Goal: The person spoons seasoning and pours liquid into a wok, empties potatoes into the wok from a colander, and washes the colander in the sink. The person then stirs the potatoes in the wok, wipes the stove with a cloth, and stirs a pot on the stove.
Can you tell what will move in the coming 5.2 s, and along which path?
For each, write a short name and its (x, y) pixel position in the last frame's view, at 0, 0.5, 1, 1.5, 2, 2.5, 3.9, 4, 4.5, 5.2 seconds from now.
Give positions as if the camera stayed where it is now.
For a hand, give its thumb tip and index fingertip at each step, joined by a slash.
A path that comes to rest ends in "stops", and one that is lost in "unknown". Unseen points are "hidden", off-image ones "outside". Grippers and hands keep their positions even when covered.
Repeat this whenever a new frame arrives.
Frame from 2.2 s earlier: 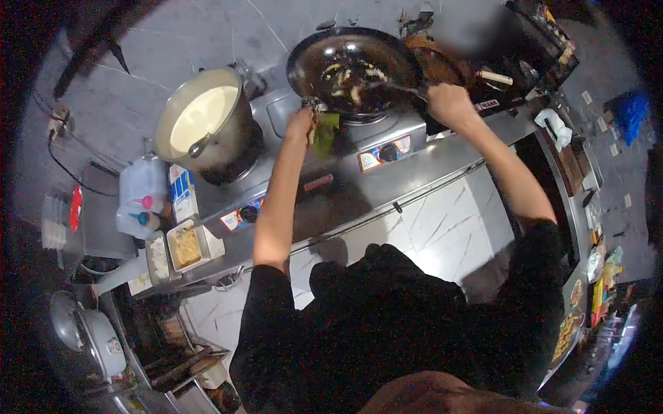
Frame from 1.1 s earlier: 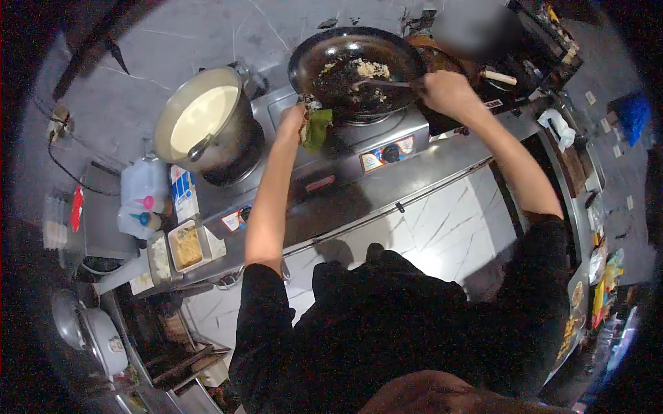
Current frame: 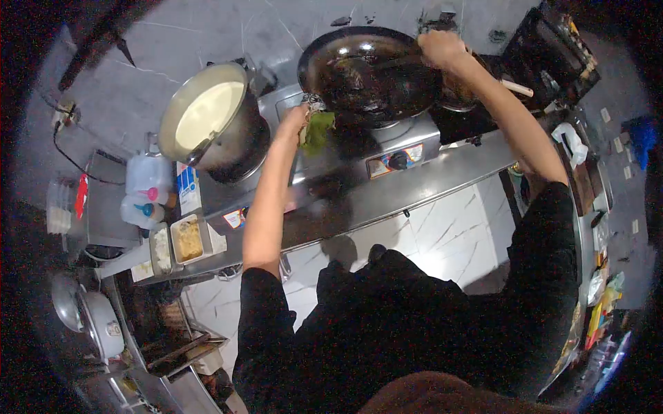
long metal spatula: (399, 62) (398, 92) (393, 89) (403, 92) (405, 97) (411, 84) (420, 93) (424, 112) (384, 77) (415, 78)
right hand: (426, 48)/(428, 45) (431, 116)/(433, 114) (423, 108)/(427, 102) (440, 95)/(446, 87) (440, 102)/(444, 93) (438, 96)/(444, 89) (457, 104)/(462, 99) (456, 118)/(462, 113) (409, 88)/(412, 85) (442, 93)/(446, 83)

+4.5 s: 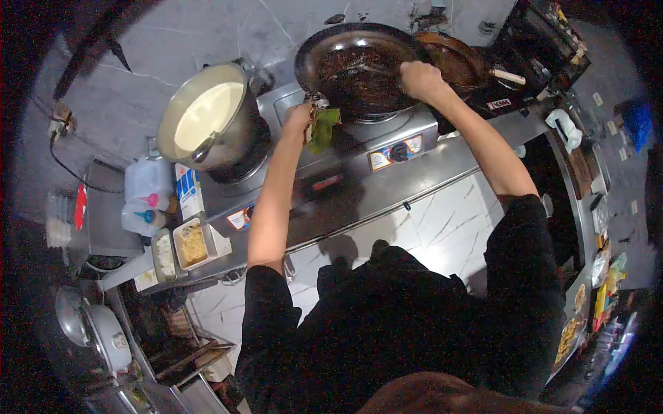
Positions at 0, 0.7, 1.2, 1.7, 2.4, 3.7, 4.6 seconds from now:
large black wok: (364, 68) (362, 70) (361, 71) (365, 68) (364, 69) (346, 85) (346, 85)
long metal spatula: (381, 70) (413, 71) (434, 96) (413, 97) (396, 81) (436, 112) (436, 112)
patterned pot holder with green side: (322, 124) (314, 119) (314, 119) (317, 118) (313, 127) (354, 204) (354, 204)
steel colander with two handles: hidden hidden hidden (565, 355) (565, 355) (565, 355) (574, 314)
left hand: (311, 101)/(318, 109) (307, 97)/(317, 100) (306, 98)/(317, 102) (305, 96)/(309, 98) (295, 104)/(305, 110) (419, 218)/(429, 210) (560, 294)/(555, 290)
right hand: (408, 80)/(410, 77) (438, 83)/(441, 74) (466, 97)/(470, 89) (449, 101)/(454, 91) (427, 87)/(434, 79) (488, 277)/(503, 270) (546, 342)/(548, 341)

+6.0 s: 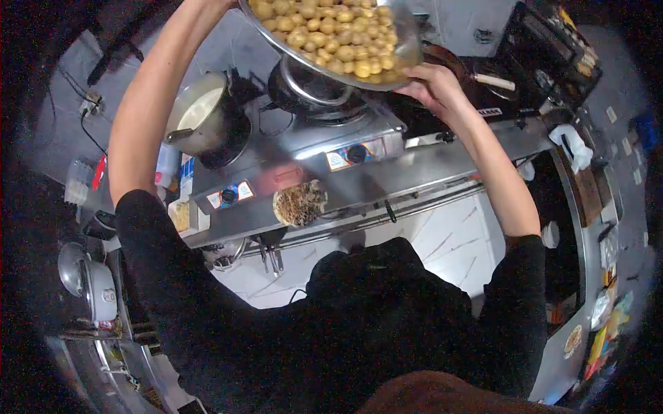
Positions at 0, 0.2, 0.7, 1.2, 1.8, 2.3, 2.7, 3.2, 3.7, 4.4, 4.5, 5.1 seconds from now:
steel colander with two handles: (331, 33) (296, 30) (285, 44) (286, 52) (294, 34) (276, 36) (220, 63) (135, 210) (182, 371) (160, 413) outside (138, 413)
left hand: outside outside (242, 7)/outside (260, 4)/outside outside outside (151, 63)/(142, 50) (121, 281)/(107, 271) (208, 411)/(194, 413) outside outside outside
right hand: (399, 65)/(393, 66) (360, 58)/(355, 64) (269, 56)/(265, 28) (305, 69)/(298, 54) (345, 67)/(341, 57) (358, 34)/(353, 31) (352, 38)/(343, 32) (318, 32)/(305, 24) (184, 329)/(175, 321) (129, 350)/(123, 345) (125, 359)/(121, 355) (117, 371)/(118, 368)

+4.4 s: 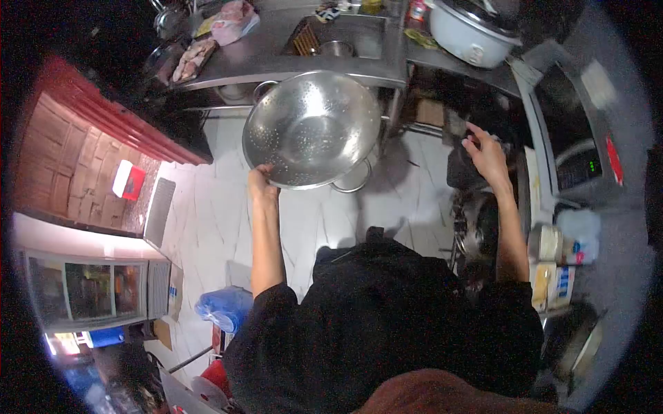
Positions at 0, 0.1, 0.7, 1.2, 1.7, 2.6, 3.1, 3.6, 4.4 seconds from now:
steel colander with two handles: (312, 129) (304, 106) (288, 37) (332, 22) (343, 17) (341, 13) (331, 11) stops
left hand: (268, 165)/(270, 159) (262, 140)/(264, 135) (258, 53)/(253, 52) (310, 26)/(301, 26) (322, 17)/(315, 19) (315, 12)/(314, 15) (309, 9)/(304, 13) stops
right hand: (465, 142)/(469, 125) (436, 98)/(439, 85) (365, 12)/(368, 15) (347, 2)/(349, 7) (362, 13)/(357, 17) (321, 27)/(317, 19) (336, 41)/(333, 36) (336, 45)/(329, 41) (347, 33)/(346, 24)

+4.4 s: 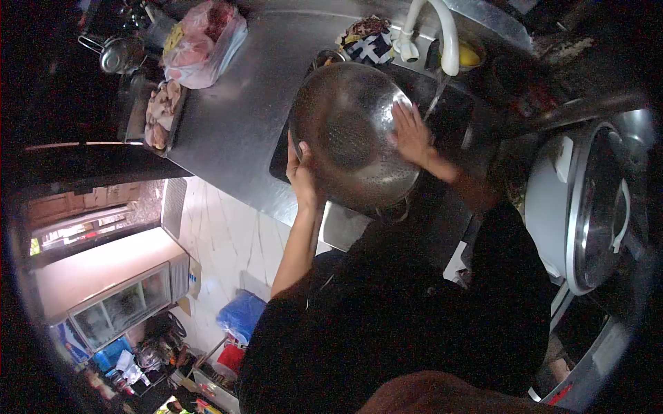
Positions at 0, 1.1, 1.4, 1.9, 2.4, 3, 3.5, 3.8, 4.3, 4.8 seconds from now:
steel colander with two handles: (354, 136) (337, 99) (345, 129) (364, 135) (384, 147) (358, 140) (352, 137) (381, 131) (333, 107) (313, 120)
left hand: (304, 143)/(297, 130) (323, 164)/(332, 122) (304, 146)/(289, 124) (307, 142)/(301, 128) (317, 144)/(318, 133) (310, 144)/(306, 130) (305, 143)/(296, 129) (326, 135)/(318, 120) (299, 143)/(287, 113) (275, 178)/(267, 148)
right hand: (387, 136)/(390, 110) (411, 106)/(408, 107) (409, 110)/(402, 102) (351, 183)/(343, 161) (355, 121)/(346, 102) (401, 165)/(400, 140) (389, 163)/(385, 140) (342, 150)/(339, 138) (417, 62)/(423, 51) (415, 69)/(411, 74)

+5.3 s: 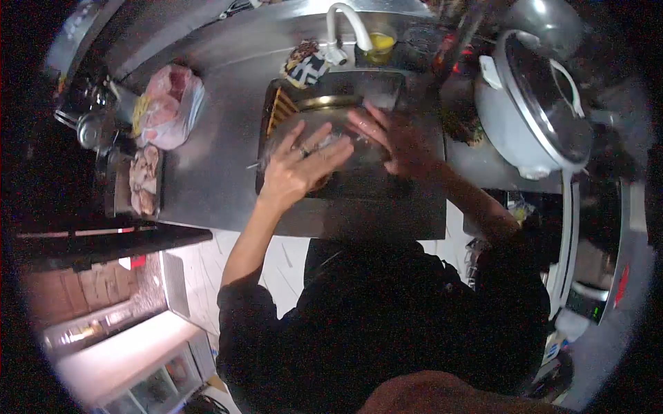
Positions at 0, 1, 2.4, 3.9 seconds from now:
steel colander with two handles: (323, 140) (336, 134) outside outside
left hand: (321, 163)/(345, 146) (277, 114)/(299, 112) (448, 396)/(457, 393) (481, 388)/(484, 384)
right hand: (376, 142)/(365, 106) (362, 205)/(338, 185) outside outside

